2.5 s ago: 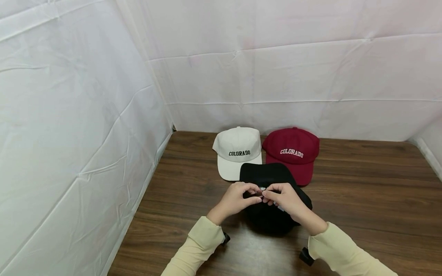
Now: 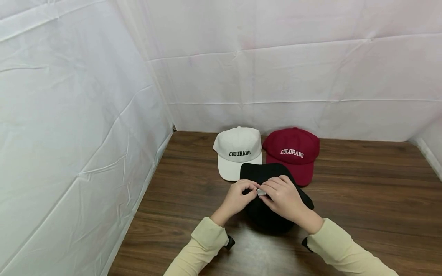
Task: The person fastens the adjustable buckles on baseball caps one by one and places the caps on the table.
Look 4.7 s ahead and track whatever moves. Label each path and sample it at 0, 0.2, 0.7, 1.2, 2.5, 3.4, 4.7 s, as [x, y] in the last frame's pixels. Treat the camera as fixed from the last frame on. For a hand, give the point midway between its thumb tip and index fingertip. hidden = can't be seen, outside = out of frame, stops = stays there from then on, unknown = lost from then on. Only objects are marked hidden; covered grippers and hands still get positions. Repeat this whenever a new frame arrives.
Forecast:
left hand: [257, 191] [256, 192] [258, 192] [249, 190] [251, 183] [261, 187] [265, 195]
right hand: [261, 189] [261, 190] [260, 189] [263, 189] [261, 194] [267, 194] [267, 202]

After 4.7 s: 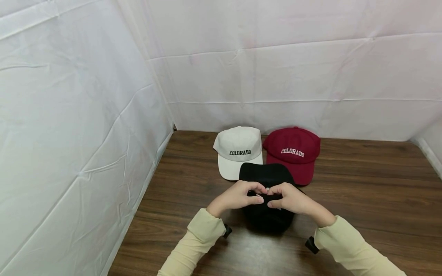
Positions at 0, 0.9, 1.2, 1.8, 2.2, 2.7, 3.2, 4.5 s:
left hand: [265, 194] [265, 200] [262, 201] [256, 197] [265, 198] stops
right hand: [268, 202] [270, 198] [273, 205] [278, 208] [277, 204] [273, 201] [276, 206] [276, 201]

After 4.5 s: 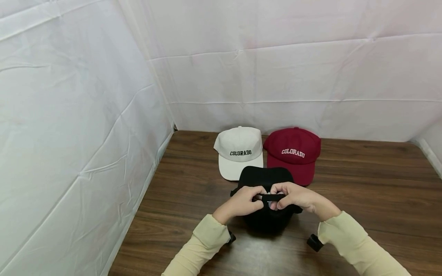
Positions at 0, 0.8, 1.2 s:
right hand: [276, 201] [274, 187] unknown

